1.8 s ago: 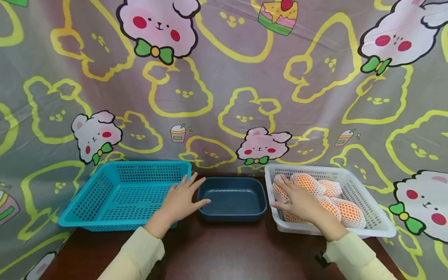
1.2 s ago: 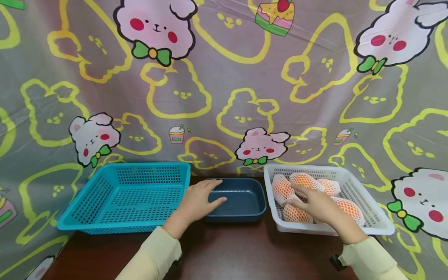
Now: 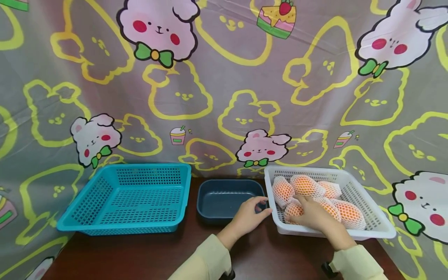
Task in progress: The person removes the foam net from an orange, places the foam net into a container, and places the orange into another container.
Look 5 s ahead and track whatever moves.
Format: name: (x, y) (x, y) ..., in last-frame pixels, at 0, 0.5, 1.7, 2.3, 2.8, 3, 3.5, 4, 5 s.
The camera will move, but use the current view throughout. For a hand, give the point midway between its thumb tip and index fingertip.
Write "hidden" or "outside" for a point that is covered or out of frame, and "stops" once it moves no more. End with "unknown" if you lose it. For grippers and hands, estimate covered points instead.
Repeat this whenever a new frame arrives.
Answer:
orange: (295, 214) (295, 213) (296, 212) (299, 209) (303, 203) (305, 201) (299, 203) (287, 207) (260, 223)
white foam net: (295, 212) (294, 212) (295, 211) (297, 208) (301, 203) (303, 201) (298, 202) (286, 207) (259, 222)
left hand: (270, 205) (272, 205) (274, 207) (273, 207) (273, 207) (273, 207) (272, 209) (267, 206) (250, 216)
right hand: (290, 207) (289, 210) (290, 209) (293, 206) (299, 198) (300, 196) (294, 196) (280, 201) (254, 217)

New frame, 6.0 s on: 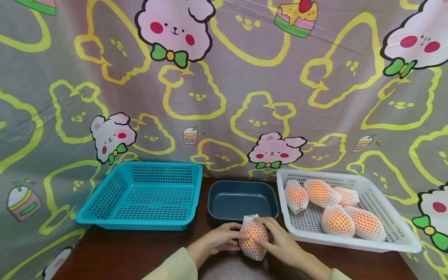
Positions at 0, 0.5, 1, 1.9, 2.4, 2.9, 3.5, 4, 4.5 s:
orange: (253, 239) (251, 244) (251, 247) (249, 249) (246, 252) (246, 253) stops
white foam net: (253, 237) (251, 242) (252, 245) (248, 247) (247, 250) (246, 251) (244, 249) stops
left hand: (247, 234) (246, 237) (248, 238) (245, 240) (245, 242) (244, 244) (243, 243) (241, 240) (242, 237)
right hand: (254, 231) (257, 233) (252, 236) (249, 240) (246, 244) (249, 249) (249, 246) (252, 243) (248, 244)

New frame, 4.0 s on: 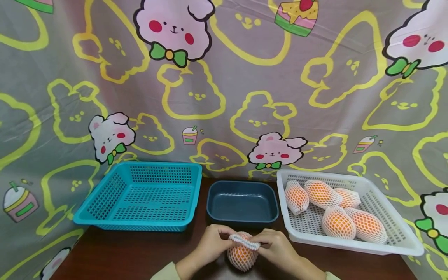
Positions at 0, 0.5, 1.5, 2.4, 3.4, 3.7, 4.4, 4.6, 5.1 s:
white foam net: (243, 250) (242, 250) (241, 251) (242, 251) (243, 249) (243, 248) (244, 244) stops

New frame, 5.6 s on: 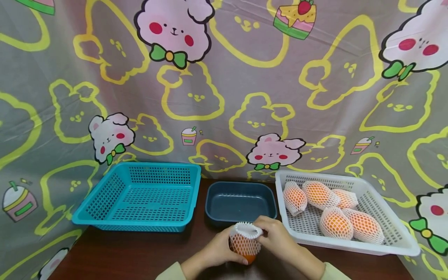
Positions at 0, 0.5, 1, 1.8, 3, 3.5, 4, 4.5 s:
orange: (244, 249) (243, 251) (239, 253) (232, 255) (232, 254) (233, 255) (232, 255) (228, 248)
white foam net: (246, 239) (246, 229) (246, 211) (233, 199) (236, 210) (236, 211) (235, 211) (241, 211)
left hand: (248, 245) (246, 248) (244, 251) (236, 254) (237, 253) (237, 253) (236, 253) (233, 245)
right hand: (251, 234) (253, 226) (252, 209) (241, 197) (235, 211) (237, 212) (237, 209) (235, 203)

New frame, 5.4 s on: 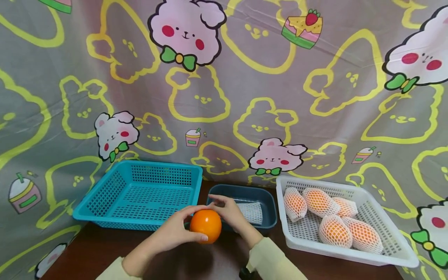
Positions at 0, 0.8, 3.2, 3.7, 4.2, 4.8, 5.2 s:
orange: (206, 226) (178, 200) hidden hidden hidden hidden (114, 207)
left hand: (208, 220) (179, 198) unknown
right hand: (208, 202) (194, 204) (194, 205) (194, 205) (193, 204) (199, 200) (203, 204)

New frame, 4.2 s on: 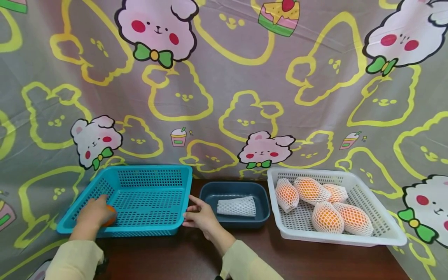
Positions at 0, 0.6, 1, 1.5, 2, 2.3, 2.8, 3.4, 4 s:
right hand: (184, 205) (190, 201) (193, 204) (218, 202) (255, 200) (281, 197) (312, 198) (324, 207) (324, 212)

